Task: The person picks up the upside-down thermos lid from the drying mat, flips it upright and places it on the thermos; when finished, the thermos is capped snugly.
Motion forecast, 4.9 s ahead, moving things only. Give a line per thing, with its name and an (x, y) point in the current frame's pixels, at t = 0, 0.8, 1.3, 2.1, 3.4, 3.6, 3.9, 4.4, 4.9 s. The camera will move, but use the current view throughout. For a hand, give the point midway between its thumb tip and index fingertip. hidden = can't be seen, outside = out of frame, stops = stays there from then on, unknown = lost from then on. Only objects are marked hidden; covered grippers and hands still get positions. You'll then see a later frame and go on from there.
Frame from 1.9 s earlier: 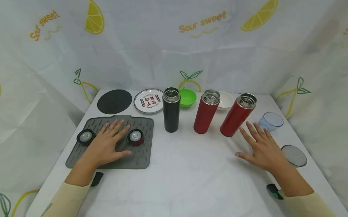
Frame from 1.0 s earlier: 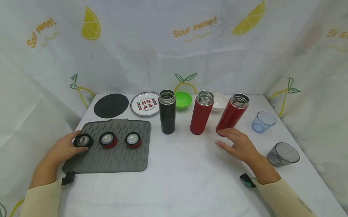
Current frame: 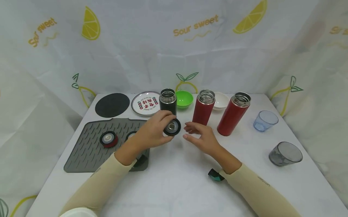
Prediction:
black thermos lid: (172, 127) (178, 130) (164, 86) (168, 92) stops
left hand: (178, 127) (181, 120) (168, 84) (169, 90) (172, 89) (173, 88) (161, 94) (176, 91) (167, 99)
right hand: (188, 130) (183, 128) (175, 108) stops

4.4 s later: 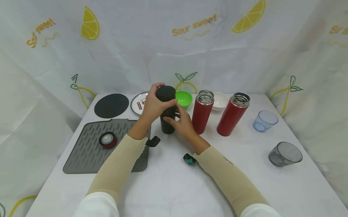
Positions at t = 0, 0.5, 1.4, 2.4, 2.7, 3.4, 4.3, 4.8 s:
red thermos lid with steel top: (108, 140) (108, 140) (112, 133) (180, 130) (179, 130) (202, 89) (204, 93) (204, 93)
left hand: (175, 91) (166, 99) (118, 133) (179, 127) (181, 123) (205, 88) (204, 92) (209, 91)
right hand: (172, 109) (172, 109) (177, 112) (184, 131) (185, 129) (205, 111) stops

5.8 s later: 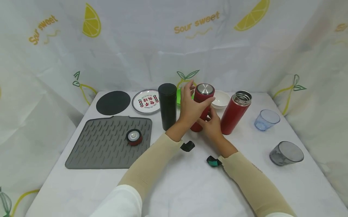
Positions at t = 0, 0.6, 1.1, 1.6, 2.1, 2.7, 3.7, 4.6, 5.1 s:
red thermos lid with steel top: (134, 137) (134, 137) (134, 137) (134, 137) (134, 137) (134, 136) (182, 132) (198, 118) (245, 100)
left hand: (209, 88) (214, 89) (207, 92) (211, 91) (203, 101) (144, 132) (189, 132) (202, 114) (249, 98)
right hand: (204, 109) (204, 109) (204, 110) (203, 109) (204, 109) (207, 109) (191, 129) (206, 122) (249, 104)

